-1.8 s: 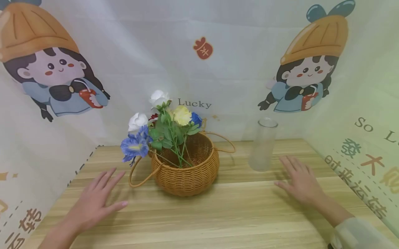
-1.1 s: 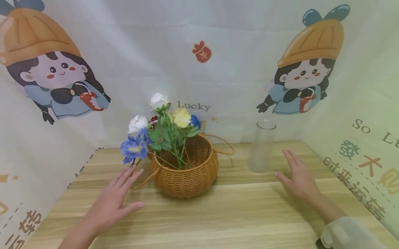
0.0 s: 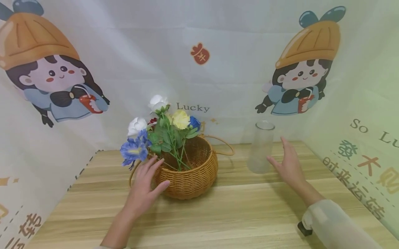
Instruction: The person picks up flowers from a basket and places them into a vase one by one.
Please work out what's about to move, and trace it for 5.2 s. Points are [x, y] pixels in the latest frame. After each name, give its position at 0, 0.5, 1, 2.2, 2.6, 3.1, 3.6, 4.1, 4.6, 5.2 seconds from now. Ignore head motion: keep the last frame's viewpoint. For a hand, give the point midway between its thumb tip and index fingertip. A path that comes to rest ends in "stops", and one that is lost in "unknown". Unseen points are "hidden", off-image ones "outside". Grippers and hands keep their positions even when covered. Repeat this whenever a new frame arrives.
frosted glass vase: [261, 147] [261, 147] [260, 147] [257, 148] [255, 149] [252, 150] [248, 151] stops
right hand: [264, 145] [263, 142] [258, 140] [254, 141] [251, 142] [248, 143] [245, 143] [242, 144] [242, 143] [246, 140]

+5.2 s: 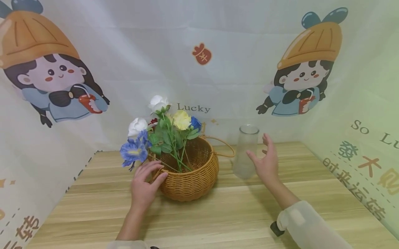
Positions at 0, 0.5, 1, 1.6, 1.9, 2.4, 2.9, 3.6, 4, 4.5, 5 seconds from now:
yellow flower: [181, 120] [181, 120] [181, 120] [181, 120] [181, 120] [181, 120] [181, 120] [180, 118] [182, 117] [178, 115] [187, 107]
right hand: [247, 141] [239, 136] [226, 131] [202, 126] [193, 125] [181, 132] [179, 139] [180, 142] [181, 143] [180, 143] [182, 136]

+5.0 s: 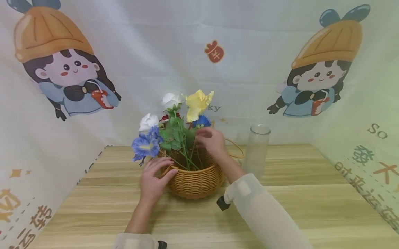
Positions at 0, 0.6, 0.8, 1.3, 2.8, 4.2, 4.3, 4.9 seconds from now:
yellow flower: [198, 104] [216, 95] [227, 88] [244, 78] [313, 64] [293, 86] [292, 87] [279, 88]
right hand: [191, 134] [201, 127] [209, 122] [222, 113] [264, 92] [264, 111] [263, 113] [263, 117]

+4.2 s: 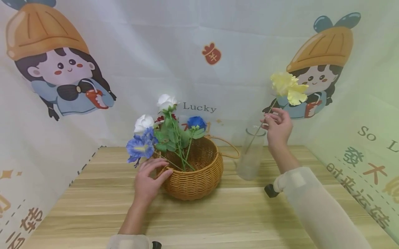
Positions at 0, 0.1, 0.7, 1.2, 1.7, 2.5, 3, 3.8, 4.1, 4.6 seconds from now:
yellow flower: [287, 89] [287, 90] [274, 91] [277, 96] [274, 100] [260, 111] [262, 111] stops
right hand: [259, 113] [258, 115] [258, 119] [257, 122] [255, 124] [252, 126] [252, 127] [240, 125] [232, 126] [216, 130]

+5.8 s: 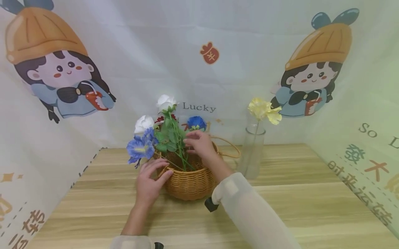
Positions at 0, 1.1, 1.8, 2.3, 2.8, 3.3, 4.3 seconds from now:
white rose with leafy stem: [166, 104] [166, 104] [170, 103] [168, 103] [174, 102] [171, 101] [170, 95]
right hand: [181, 137] [178, 144] [178, 143] [176, 146] [177, 145] [177, 147] [175, 148]

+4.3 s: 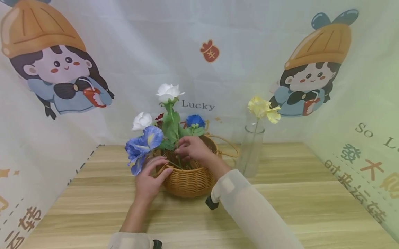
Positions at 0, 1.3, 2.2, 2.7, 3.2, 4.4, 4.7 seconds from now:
white rose with leafy stem: [169, 93] [177, 84] [207, 68] [223, 62] [244, 55] [311, 29] [327, 19]
right hand: [174, 146] [174, 141] [185, 128] [198, 124] [211, 118] [251, 98] [259, 92]

